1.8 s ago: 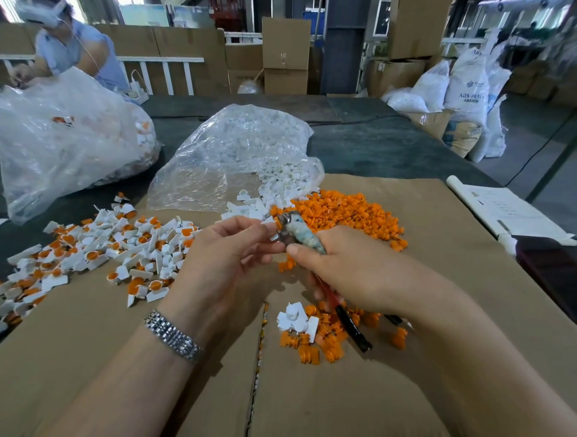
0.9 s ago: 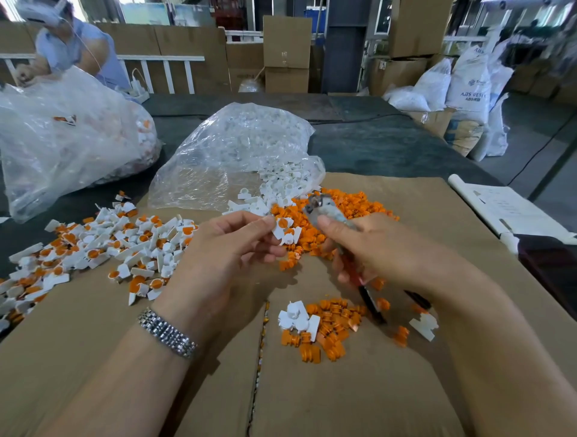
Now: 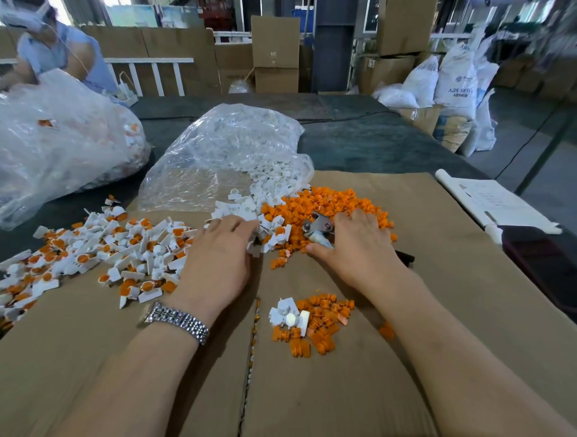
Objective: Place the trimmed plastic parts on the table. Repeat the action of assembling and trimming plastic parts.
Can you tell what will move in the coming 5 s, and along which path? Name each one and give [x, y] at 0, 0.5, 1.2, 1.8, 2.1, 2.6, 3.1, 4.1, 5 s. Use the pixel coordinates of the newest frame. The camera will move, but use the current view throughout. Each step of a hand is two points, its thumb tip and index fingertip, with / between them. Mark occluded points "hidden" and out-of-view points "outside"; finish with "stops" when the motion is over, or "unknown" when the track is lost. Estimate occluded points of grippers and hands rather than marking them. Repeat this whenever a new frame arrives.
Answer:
pliers with red and black handles: [326, 234] [396, 255] [396, 255] [396, 255] [396, 255] [396, 255] [396, 255] hidden [327, 232]
white plastic piece: hidden [270, 241] [270, 225] [281, 236] [274, 225] [273, 224] [274, 222] [276, 230] [250, 214]
orange plastic cap: hidden hidden hidden [287, 231] [284, 220] [284, 225] [286, 226] [287, 232] [258, 210]
left hand: [237, 244]/[255, 214] [266, 242]/[270, 232] [268, 237]/[269, 226] [286, 239]/[285, 222] [275, 232]/[278, 216] [269, 235]/[274, 222] [281, 229]/[274, 224] [279, 233]/[281, 230] [254, 212]/[250, 210]
right hand: [304, 245]/[335, 224] [276, 275]/[282, 258] [299, 222]/[297, 223] [289, 229]/[290, 231] [285, 230]/[280, 213] [283, 233]/[289, 219] [285, 235]/[286, 220] [293, 229]/[290, 226] [317, 240]/[319, 257]

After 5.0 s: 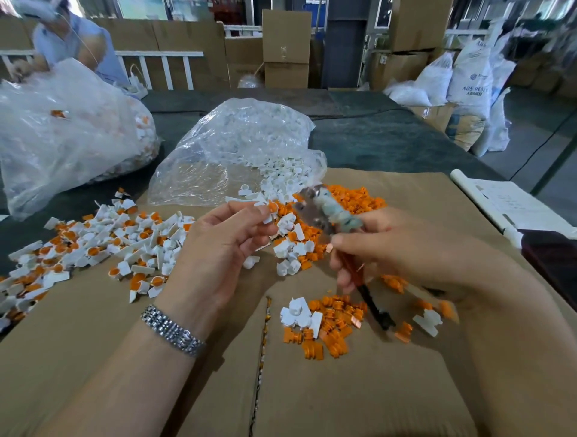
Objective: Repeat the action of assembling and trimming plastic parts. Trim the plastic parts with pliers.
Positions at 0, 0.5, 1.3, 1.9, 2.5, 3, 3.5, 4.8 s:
pliers with red and black handles: [346, 232] [317, 250] [350, 207] [347, 233] [409, 258] stops
white plastic piece: [265, 212] [267, 215] [217, 201] hidden hidden hidden hidden hidden
orange plastic cap: [273, 207] [275, 212] [224, 206] hidden hidden hidden hidden hidden
white plastic piece: hidden hidden hidden [277, 254] [285, 230] [286, 221] [295, 232] [290, 226]
left hand: [269, 209]/[265, 208] [272, 216]/[269, 215] [216, 200]/[217, 201] [288, 252]/[287, 249] [281, 227]/[276, 225] [293, 235]/[287, 207] [304, 242]/[296, 225] [291, 233]/[290, 239]
right hand: [333, 240]/[334, 257] [299, 243]/[314, 276] [328, 211]/[350, 233] [326, 240]/[357, 228] [302, 252]/[311, 247] [311, 216]/[309, 211] [301, 225]/[299, 225] [299, 237]/[300, 221]

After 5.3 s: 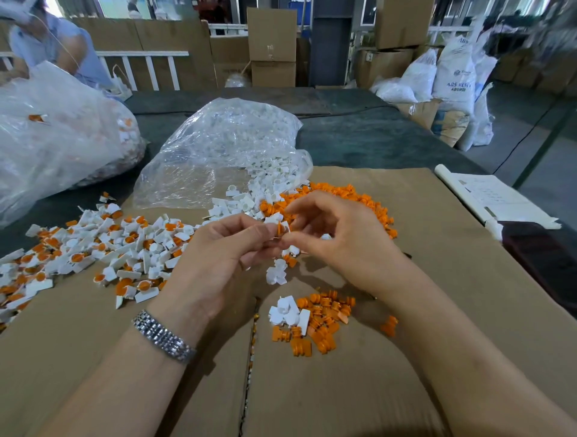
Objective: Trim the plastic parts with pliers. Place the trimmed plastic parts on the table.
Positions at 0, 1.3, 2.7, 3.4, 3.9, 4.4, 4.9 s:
pliers with red and black handles: hidden [296, 248] [323, 232] [380, 255] stops
white plastic piece: [273, 229] [251, 209] hidden hidden hidden hidden hidden
orange plastic cap: [280, 230] [259, 207] hidden hidden hidden hidden hidden
white plastic piece: hidden hidden hidden [276, 247] [274, 247] [274, 241] [276, 219]
orange plastic cap: hidden hidden hidden hidden [270, 237] [278, 238] [283, 222]
left hand: [277, 231]/[274, 236] [256, 209]/[252, 221] [283, 270]/[275, 267] [275, 250]/[276, 245] [272, 240]/[277, 238] [270, 247]/[278, 235] [273, 234]/[277, 216]
right hand: [285, 235]/[286, 213] [280, 242]/[291, 267] [299, 240]/[331, 220] [288, 242]/[294, 237] [276, 238]/[273, 232] [281, 235]/[276, 229] [290, 222]/[285, 219]

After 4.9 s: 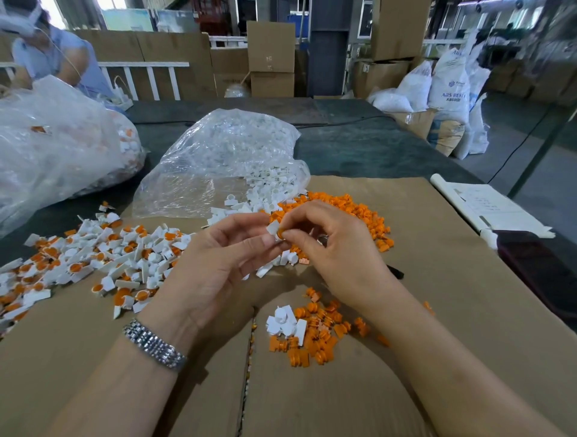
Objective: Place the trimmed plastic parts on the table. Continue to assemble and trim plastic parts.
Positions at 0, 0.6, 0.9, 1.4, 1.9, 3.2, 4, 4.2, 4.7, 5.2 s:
pliers with red and black handles: [393, 271] [393, 271] [393, 271] [393, 271] [393, 271] [297, 253] [293, 246] [327, 233] [323, 243] [396, 267]
white plastic piece: [273, 230] [267, 232] [268, 232] [270, 228] [264, 233] [247, 217] [245, 224] [229, 226] hidden hidden
orange plastic cap: [280, 232] [278, 230] [279, 230] [279, 232] [276, 237] [257, 216] [251, 217] [236, 231] hidden hidden
white plastic piece: hidden hidden hidden hidden hidden hidden hidden hidden [264, 264] [271, 237]
left hand: [271, 245]/[274, 227] [272, 239]/[276, 219] [270, 238]/[280, 220] [268, 240]/[280, 230] [272, 242]/[278, 232] [252, 218]/[257, 209] [237, 215]/[248, 208] [221, 218]/[234, 211] [264, 256]/[271, 248] [268, 246]/[270, 228]
right hand: [287, 232]/[282, 230] [281, 240]/[275, 219] [282, 238]/[277, 220] [282, 237]/[277, 221] [279, 243]/[271, 226] [289, 253]/[294, 279] [282, 237]/[302, 274] [311, 238]/[333, 237] [302, 249]/[319, 226] [302, 241]/[299, 240]

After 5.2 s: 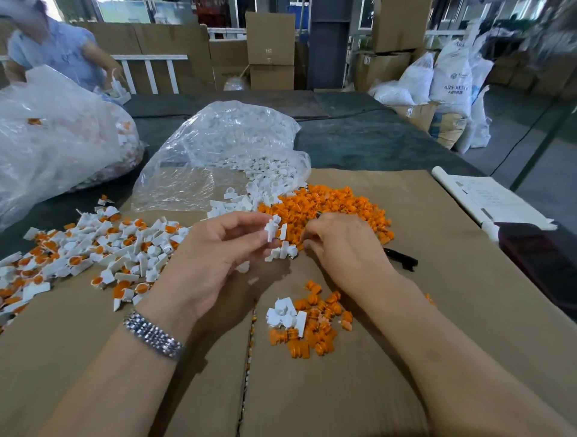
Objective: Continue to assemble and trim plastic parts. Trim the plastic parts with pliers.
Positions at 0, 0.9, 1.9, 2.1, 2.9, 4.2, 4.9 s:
pliers with red and black handles: [392, 256] [392, 256] [392, 256] [392, 256] [331, 229] [321, 231] [393, 253]
white plastic piece: [271, 229] [272, 227] [270, 224] [270, 223] [245, 209] [269, 217] hidden
orange plastic cap: hidden [281, 224] [278, 228] [277, 230] [253, 208] [274, 211] hidden
left hand: [269, 238]/[271, 220] [271, 238]/[280, 224] [272, 233]/[280, 225] [272, 235]/[269, 230] [250, 210]/[246, 206] [259, 216]/[265, 219] [271, 250]/[278, 225]
right hand: [302, 233]/[299, 233] [281, 231]/[277, 215] [277, 237]/[278, 222] [274, 242]/[275, 224] [316, 233]/[313, 245] [307, 205]/[304, 245] [300, 235]/[301, 220]

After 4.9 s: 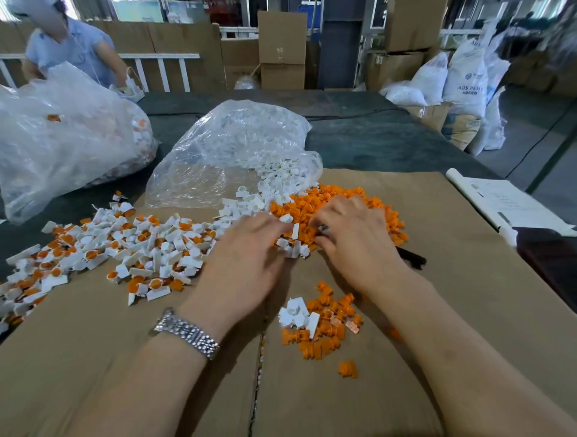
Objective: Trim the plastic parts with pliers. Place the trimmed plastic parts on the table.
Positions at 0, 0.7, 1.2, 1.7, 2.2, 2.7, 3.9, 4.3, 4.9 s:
pliers with red and black handles: [404, 255] [404, 255] [404, 255] [404, 255] [404, 255] [404, 255] [404, 255] [404, 255] [352, 242]
white plastic piece: hidden [286, 243] [277, 239] [275, 236] [281, 229] [287, 221] [285, 223] [283, 223] [274, 223]
orange plastic cap: hidden hidden hidden hidden hidden hidden [297, 223] [292, 230] [282, 220]
left hand: [283, 249]/[290, 225] [281, 241]/[285, 239] [277, 238]/[286, 236] [283, 234]/[285, 237] [282, 240]/[280, 246] [295, 235]/[286, 210] [289, 228]/[289, 218] [284, 234]/[285, 231] [277, 223]/[273, 217]
right hand: [312, 235]/[313, 221] [316, 242]/[315, 236] [320, 229]/[316, 220] [317, 224]/[308, 221] [302, 234]/[300, 234] [301, 227]/[299, 228] [296, 231]/[295, 215] [292, 238]/[293, 222] [336, 256]/[362, 242]

